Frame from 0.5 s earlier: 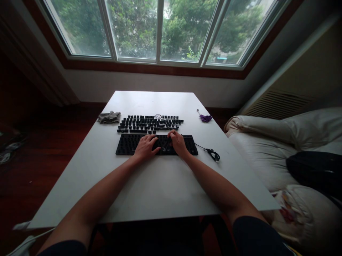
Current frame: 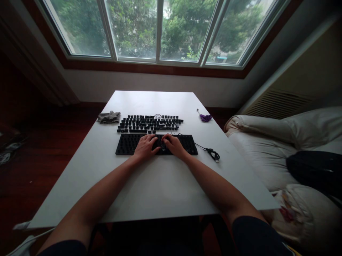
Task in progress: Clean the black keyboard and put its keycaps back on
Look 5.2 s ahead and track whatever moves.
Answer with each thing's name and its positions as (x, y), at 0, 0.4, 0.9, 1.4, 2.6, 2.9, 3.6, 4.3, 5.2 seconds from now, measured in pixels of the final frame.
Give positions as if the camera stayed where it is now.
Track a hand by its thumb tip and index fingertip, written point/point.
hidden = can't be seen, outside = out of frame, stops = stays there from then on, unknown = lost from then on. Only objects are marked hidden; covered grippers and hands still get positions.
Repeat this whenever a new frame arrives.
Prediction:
right hand: (164, 140)/(162, 141) (164, 138)/(165, 134) (166, 136)/(165, 136) (161, 143)/(161, 142) (164, 141)/(167, 146) (162, 143)/(166, 147) (161, 147)/(164, 148) (167, 140)/(172, 147) (165, 139)/(167, 142)

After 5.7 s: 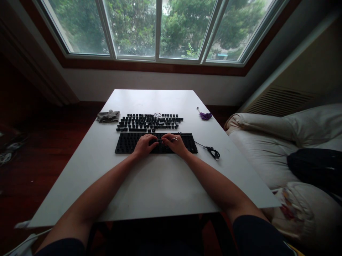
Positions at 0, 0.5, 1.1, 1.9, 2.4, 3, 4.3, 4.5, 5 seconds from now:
black keycap: (159, 141) (158, 139) (158, 139) (158, 139) (158, 139) (158, 140) (157, 132) (159, 128) (160, 128)
left hand: (158, 143)/(158, 140) (156, 140)/(158, 139) (156, 142)/(157, 139) (157, 143)/(158, 138) (156, 142)/(158, 137) (157, 142)/(158, 139) (158, 132)/(158, 130) (159, 130)/(160, 128) (162, 130)/(162, 129)

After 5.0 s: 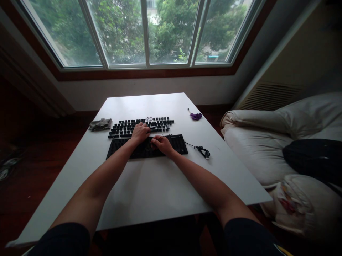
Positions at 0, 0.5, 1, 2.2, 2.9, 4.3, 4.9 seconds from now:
left hand: (150, 134)/(151, 133) (149, 134)/(149, 133) (139, 135)/(140, 135) (142, 137)/(144, 135) (144, 140)/(146, 138) stops
right hand: (152, 140)/(152, 143) (152, 140)/(152, 143) (151, 140)/(152, 143) (151, 138)/(152, 138) (154, 135)/(154, 142) (152, 147)/(155, 150) (153, 138)/(156, 145)

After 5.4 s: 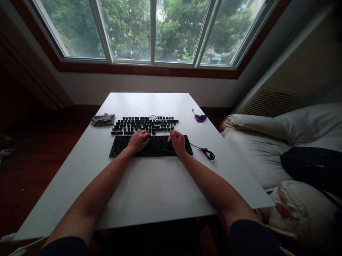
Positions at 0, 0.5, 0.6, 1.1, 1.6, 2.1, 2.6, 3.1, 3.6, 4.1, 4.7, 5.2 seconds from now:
keycap puller: (170, 137) (171, 137) (170, 138) (166, 138) stops
black keycap: (169, 146) (169, 147) (167, 145) (158, 138) (158, 138) (158, 139) (158, 138) (158, 139) (158, 138) stops
left hand: (149, 139)/(151, 136) (152, 140)/(154, 138) (156, 143)/(158, 141) (155, 141)/(156, 138) (155, 142)/(156, 139) (156, 144)/(155, 139) (155, 140)/(157, 136) (156, 144)/(157, 137) (156, 142)/(157, 138) (155, 139)/(158, 137) stops
right hand: (171, 131)/(170, 141) (174, 130)/(172, 139) (172, 131)/(170, 139) (163, 135)/(164, 138) (163, 135)/(162, 138) (163, 135)/(160, 138) (166, 133)/(162, 136) (163, 134)/(160, 138) (166, 132)/(163, 137) (170, 130)/(165, 135) stops

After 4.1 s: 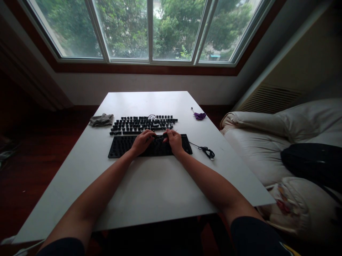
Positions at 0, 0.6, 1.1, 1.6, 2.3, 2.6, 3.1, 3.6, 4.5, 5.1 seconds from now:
keycap puller: (164, 135) (165, 136) (164, 135) (164, 135) (168, 134) (169, 135) (170, 134) (170, 134) (169, 135) (173, 131)
left hand: (154, 138)/(156, 136) (152, 139)/(154, 135) (153, 139)/(155, 135) (153, 140)/(156, 136) (155, 133)/(156, 130) (158, 132)/(159, 130) (158, 132)/(159, 131) (159, 130)/(159, 130) (159, 130)/(159, 131) (160, 146)/(161, 144)
right hand: (168, 129)/(164, 134) (169, 128)/(165, 134) (168, 129)/(164, 134) (168, 129)/(164, 134) (170, 129)/(166, 134) (172, 128)/(168, 134) (173, 128)/(169, 133) (173, 128)/(169, 133) (172, 128)/(169, 133) (172, 127)/(171, 126)

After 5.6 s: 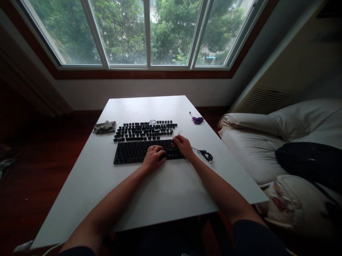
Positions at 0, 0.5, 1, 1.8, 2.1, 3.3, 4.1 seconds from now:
keycap puller: (175, 139) (170, 146) (172, 153) (174, 149) stops
right hand: (174, 139)/(174, 141) (169, 147)/(169, 148) (169, 155)/(169, 156) (172, 145)/(174, 149) (170, 148)/(171, 151) (172, 144)/(173, 148) (171, 145)/(173, 149)

